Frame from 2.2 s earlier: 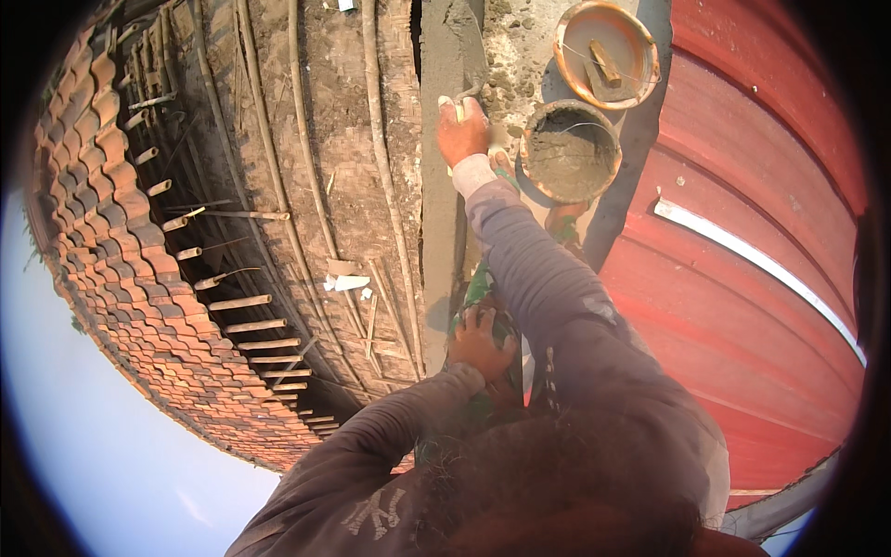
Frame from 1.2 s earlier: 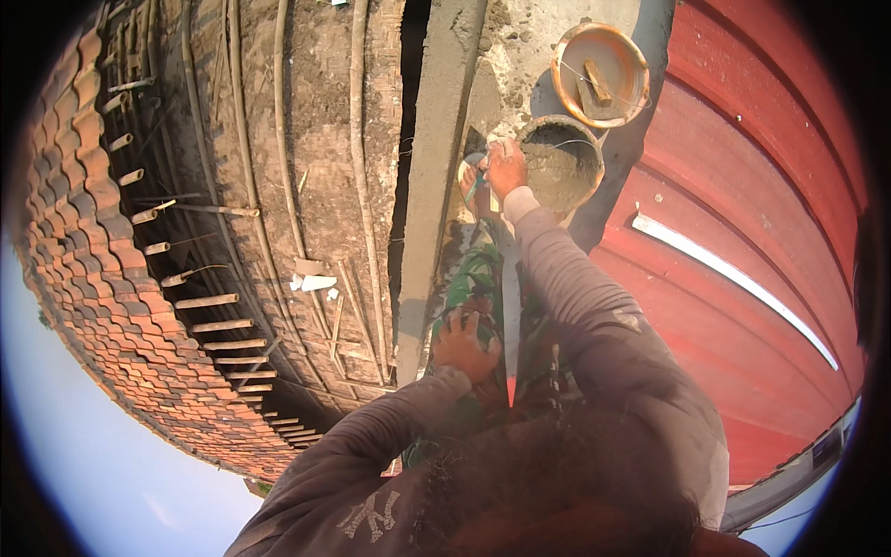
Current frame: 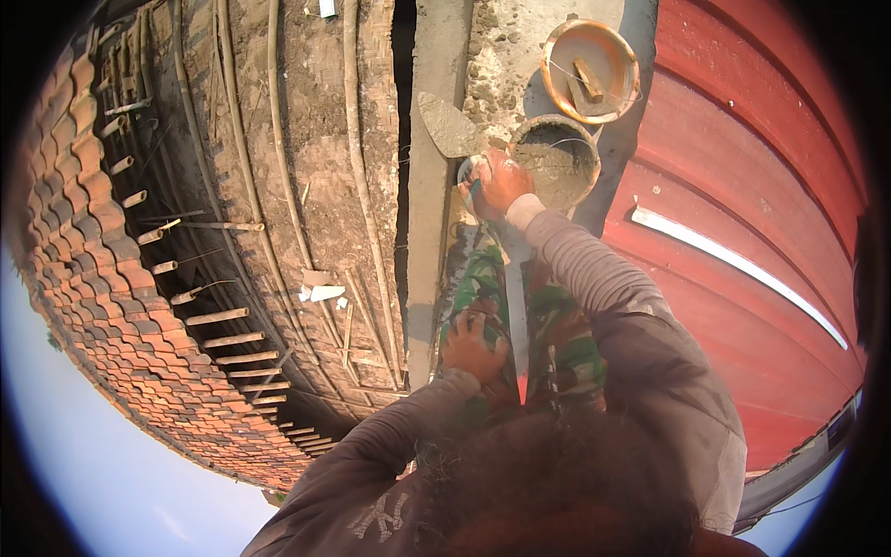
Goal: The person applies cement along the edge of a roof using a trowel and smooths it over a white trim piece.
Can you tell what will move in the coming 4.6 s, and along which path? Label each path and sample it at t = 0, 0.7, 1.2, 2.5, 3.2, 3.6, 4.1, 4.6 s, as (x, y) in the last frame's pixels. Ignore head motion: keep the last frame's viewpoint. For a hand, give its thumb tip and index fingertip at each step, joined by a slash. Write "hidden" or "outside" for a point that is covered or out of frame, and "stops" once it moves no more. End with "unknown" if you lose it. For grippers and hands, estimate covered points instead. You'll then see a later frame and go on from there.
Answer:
metal trowel with pale handle: (455, 135) (482, 173) (458, 150) outside (554, 175) stops
wooden plastering float: (585, 82) (585, 82) (585, 82) (585, 82) (585, 82) (584, 78) (600, 96) (679, 215)
left hand: (500, 342)/(479, 315) (496, 341)/(477, 312) (496, 339)/(477, 311) (499, 340)/(478, 313) (511, 338)/(489, 314) (518, 338)/(494, 316) (512, 337)/(485, 318) (470, 381)/(462, 362)
right hand: (481, 161)/(489, 155) (482, 147)/(472, 155) (459, 118)/(453, 126) (528, 8)/(542, 5) (584, 147)/(589, 145) (588, 68)/(595, 57) (595, 97)/(598, 87) (674, 190)/(664, 179)

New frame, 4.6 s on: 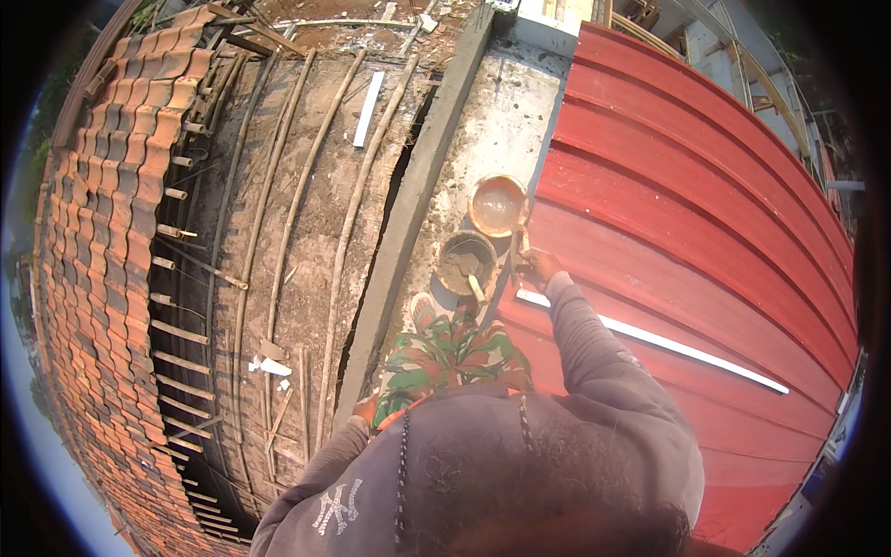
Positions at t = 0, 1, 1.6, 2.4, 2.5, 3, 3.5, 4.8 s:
wooden plastering float: (518, 255) (407, 301) (427, 279) (413, 382) (401, 404) (380, 400) (369, 372) (376, 353)
left hand: (384, 401)/(380, 390) (391, 484)/(390, 477) (408, 482)/(410, 479) (360, 512)/(360, 510) (353, 512)/(352, 510) (343, 417)/(342, 401) (350, 401)/(350, 389) (365, 450)/(359, 439)
right hand: (524, 253)/(519, 249) (418, 291)/(410, 288) (430, 281)/(426, 279) (416, 383)/(426, 366) (405, 403)/(413, 387) (382, 407)/(393, 393) (372, 380)/(375, 367) (377, 354)/(378, 345)

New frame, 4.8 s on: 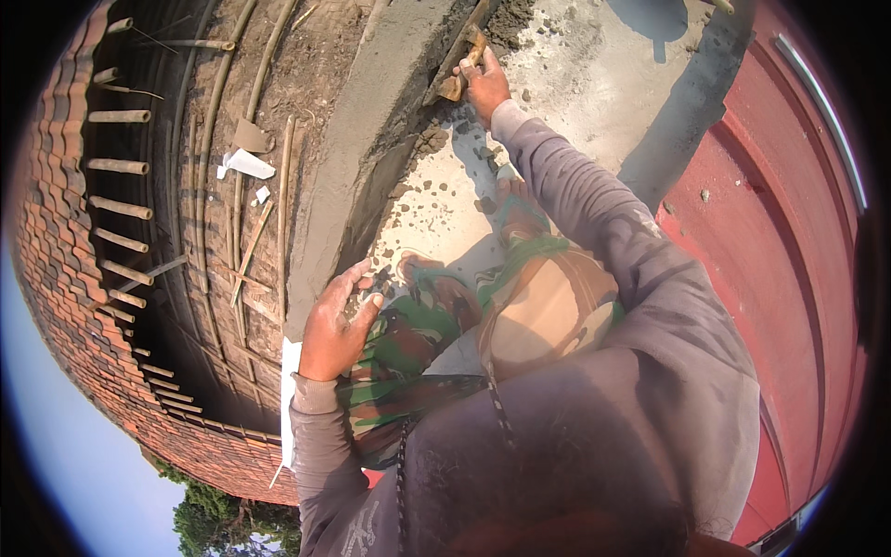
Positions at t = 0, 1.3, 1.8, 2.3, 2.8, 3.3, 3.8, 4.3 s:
wooden plastering float: (461, 58) (462, 77) (454, 99) (475, 75) (468, 73) (448, 86) (423, 125) (397, 177)
left hand: (376, 302)/(365, 265) (378, 323)/(364, 283) (401, 343)/(380, 299) (458, 354)/(444, 318) (455, 362)/(451, 332) (455, 368)/(453, 340) (459, 366)/(457, 339) (466, 365)/(465, 341)
right hand: (462, 64)/(467, 50) (460, 80)/(476, 66) (451, 113)/(456, 92) (474, 103)/(475, 86) (467, 92)/(468, 66) (452, 105)/(451, 87) (427, 145)/(429, 116) (403, 192)/(402, 172)

